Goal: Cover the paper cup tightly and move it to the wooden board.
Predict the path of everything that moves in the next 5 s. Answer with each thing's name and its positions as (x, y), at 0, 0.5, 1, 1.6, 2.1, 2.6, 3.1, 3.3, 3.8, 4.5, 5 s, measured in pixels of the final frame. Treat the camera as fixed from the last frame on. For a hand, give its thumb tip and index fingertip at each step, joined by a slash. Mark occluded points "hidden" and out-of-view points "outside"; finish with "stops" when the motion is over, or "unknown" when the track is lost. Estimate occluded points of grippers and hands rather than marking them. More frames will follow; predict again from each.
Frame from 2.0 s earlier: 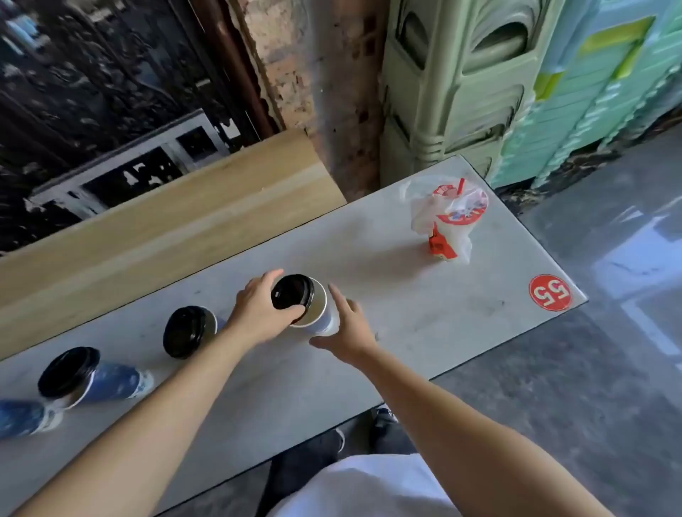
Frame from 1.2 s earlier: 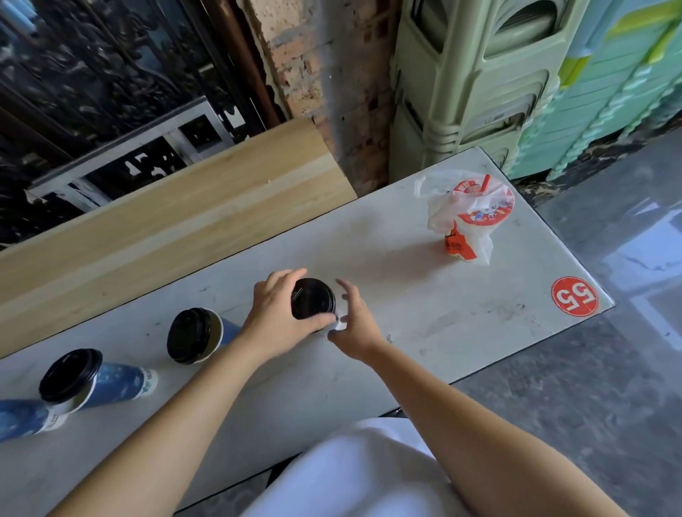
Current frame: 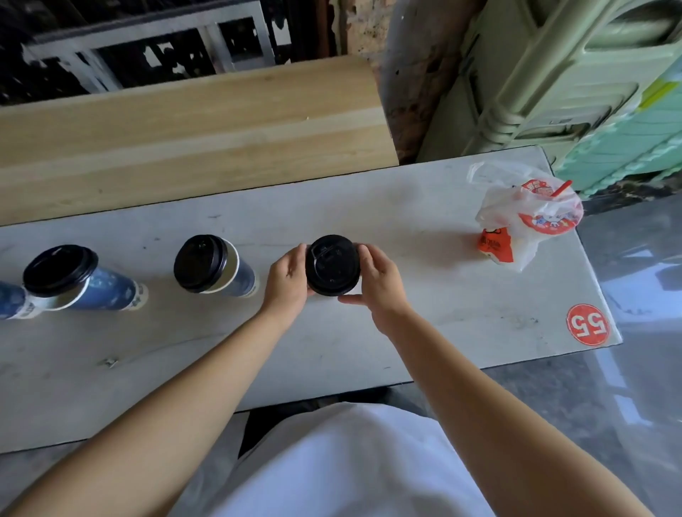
blue paper cup: (332, 293) (337, 292) (336, 294) (334, 292) (332, 294) (333, 294) hidden hidden hidden (343, 293) (344, 215)
black plastic cup lid: (332, 264) (340, 263) (332, 265) (330, 263) (330, 264) (328, 266) (341, 281) (334, 280) (325, 278) (326, 264) (317, 169)
left hand: (303, 245)/(320, 253) (309, 243)/(314, 259) (300, 246)/(317, 248) (295, 256)/(305, 263) (296, 254)/(309, 253) (295, 256)/(308, 235) (310, 254)/(313, 264) (304, 250)/(310, 268) (298, 247)/(303, 269) (303, 249)/(320, 264) (303, 214)/(301, 214)
right hand: (358, 251)/(342, 252) (363, 245)/(347, 256) (360, 247)/(346, 253) (358, 248)/(342, 250) (357, 248)/(340, 248) (356, 251)/(337, 250) (349, 248)/(336, 248) (341, 245)/(329, 251) (331, 242)/(318, 256) (338, 308)/(328, 255) (314, 203)/(327, 189)

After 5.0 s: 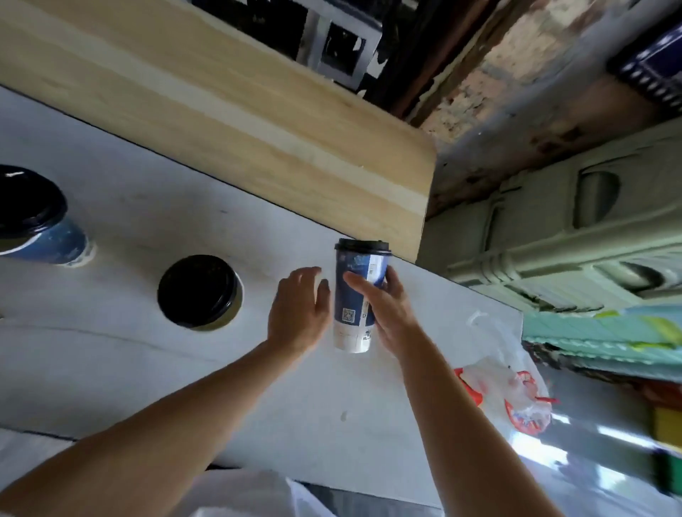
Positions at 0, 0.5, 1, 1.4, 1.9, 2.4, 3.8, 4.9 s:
blue paper cup: (358, 300) (421, 189) (415, 153) (429, 141) (448, 140) (358, 208) (331, 206) (336, 207)
black plastic cup lid: (362, 247) (383, 206) (380, 207) (390, 201) (361, 191) (327, 180) (349, 185) (351, 185)
left hand: (324, 281)/(318, 272) (315, 296)/(288, 276) (317, 294)/(286, 274) (318, 292)/(286, 271) (317, 293)/(286, 272) (318, 294)/(286, 272) (318, 293)/(285, 271) (333, 308)/(309, 300)
right hand: (342, 280)/(358, 268) (415, 220)/(408, 180) (404, 188)/(390, 167) (419, 182)/(406, 161) (433, 190)/(430, 173) (334, 216)/(347, 198) (331, 223)/(347, 185) (386, 296)/(376, 280)

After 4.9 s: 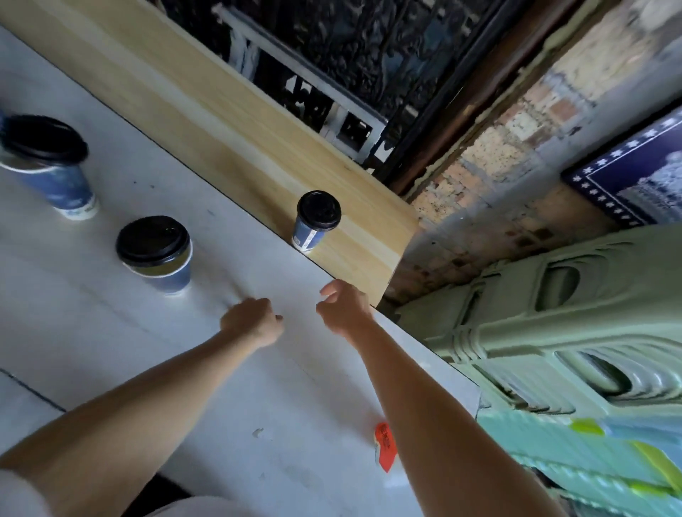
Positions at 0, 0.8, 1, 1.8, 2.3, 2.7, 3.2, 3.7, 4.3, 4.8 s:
blue paper cup: (165, 273) (165, 273) (165, 273) (131, 272) (131, 274) (132, 272) (120, 282) (114, 280) stops
black plastic cup lid: (152, 241) (152, 241) (152, 241) (139, 243) (143, 243) (145, 243) (132, 252) (125, 248) (123, 252) (118, 247)
left hand: (276, 314)/(260, 305) (84, 271)/(85, 274) (117, 212)/(131, 223) (128, 211)/(132, 221) (134, 211)/(144, 221) (126, 215)/(145, 224) (123, 213)/(128, 232) (122, 210)/(137, 224) (124, 211)/(124, 230) (122, 209)/(129, 224)
right hand: (322, 305)/(319, 292) (209, 281)/(205, 287) (190, 237)/(199, 246) (169, 244)/(163, 240) (175, 255)/(169, 244) (171, 255)/(164, 248) (171, 249)/(158, 245) (164, 251)/(151, 245) (157, 253)/(147, 249) (156, 254)/(146, 248)

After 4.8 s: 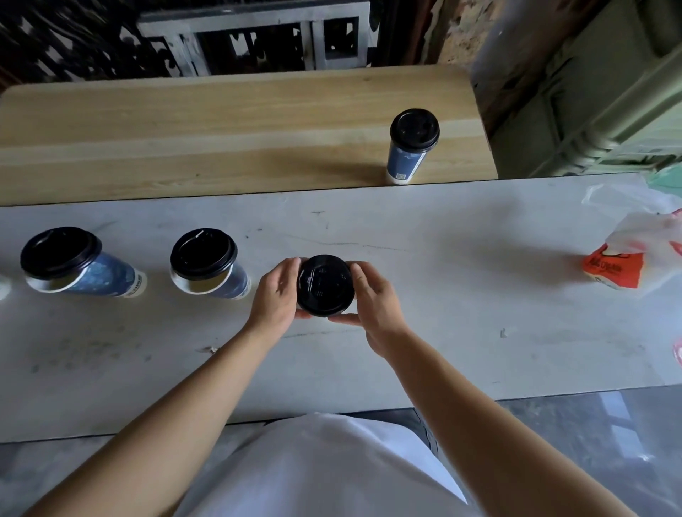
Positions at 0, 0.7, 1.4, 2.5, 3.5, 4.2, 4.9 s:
blue paper cup: (326, 311) (328, 307) (330, 307) (362, 292) (376, 169) (355, 155) (356, 196)
black plastic cup lid: (325, 285) (331, 278) (332, 276) (338, 271) (368, 227) (354, 231) (340, 250)
left hand: (298, 256)/(316, 262) (296, 264)/(309, 267) (307, 265)/(310, 281) (294, 249)/(324, 257) (344, 319)/(308, 321) stops
right hand: (352, 268)/(336, 270) (360, 271)/(344, 266) (364, 262)/(343, 262) (336, 310)/(345, 247) (381, 200)/(352, 194) (361, 198)/(337, 189) (359, 226)/(344, 211)

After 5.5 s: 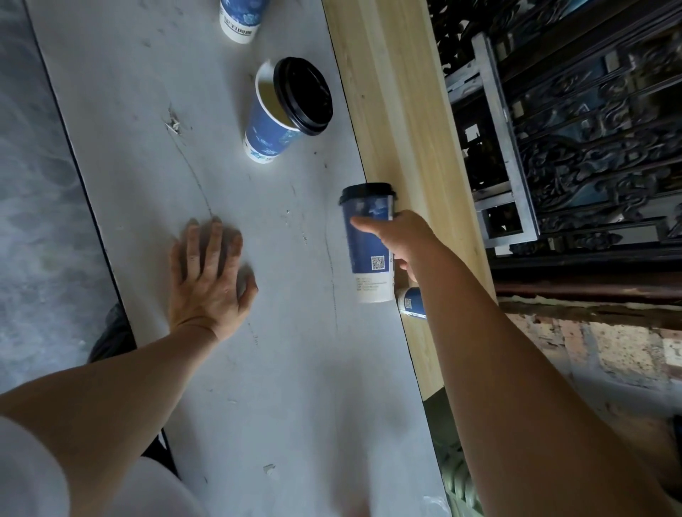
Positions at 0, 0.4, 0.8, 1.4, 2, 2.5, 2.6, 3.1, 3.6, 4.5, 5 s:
blue paper cup: (370, 248) (409, 220) (404, 220) stops
black plastic cup lid: (367, 193) (451, 199) (439, 210) stops
blue paper cup: (271, 125) (271, 125) (271, 125) (271, 125) (271, 125) (271, 125) (271, 125) (271, 125) (271, 125) (262, 117) (261, 104)
left hand: (250, 278)/(232, 235) (249, 279)/(232, 235) (249, 277)/(231, 235) (248, 277)/(231, 235) (246, 277)/(231, 235) (229, 285)/(228, 253) (217, 274)/(215, 269) (226, 78)/(224, 98) (312, 63)/(302, 85) (307, 63)/(305, 88) (306, 57)/(302, 77)
right hand: (350, 217)/(376, 229) (405, 206)/(440, 211) (399, 219)/(431, 218) (396, 213)/(423, 228) (331, 295)/(340, 286) (269, 330)/(281, 313) (270, 322)/(282, 305) (314, 182)/(299, 197) (327, 111)/(310, 121) (324, 123)/(317, 108) (329, 97)/(313, 106)

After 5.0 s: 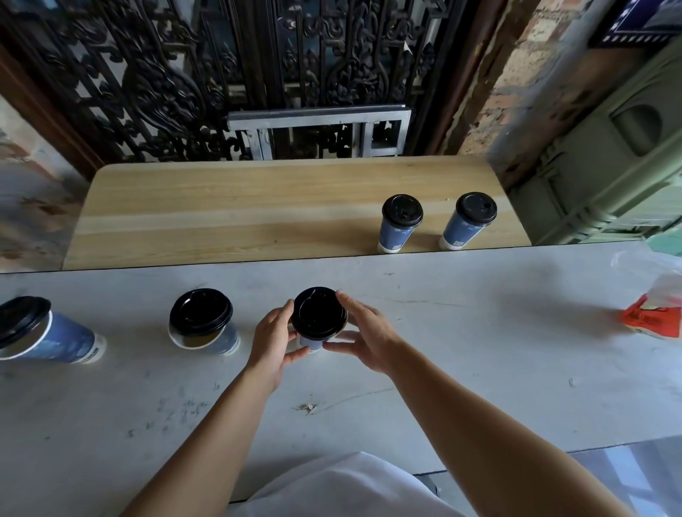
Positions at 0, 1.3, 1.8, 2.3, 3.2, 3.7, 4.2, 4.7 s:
blue paper cup: (314, 341) (308, 351) (321, 363) (320, 361) (321, 361) (323, 361) (325, 372) (320, 370)
black plastic cup lid: (319, 312) (307, 321) (324, 334) (323, 330) (323, 331) (327, 331) (329, 342) (319, 340)
left hand: (290, 302)/(297, 305) (278, 315)/(292, 311) (290, 318)/(298, 333) (292, 315)/(305, 317) (288, 323)/(298, 330) (294, 326)/(309, 323) (306, 315)/(303, 337) (297, 316)/(313, 316)
right hand: (334, 294)/(324, 302) (330, 309)/(319, 314) (347, 311)/(329, 320) (345, 308)/(333, 318) (349, 314)/(330, 320) (350, 315)/(333, 321) (351, 319)/(335, 328) (340, 318)/(323, 327)

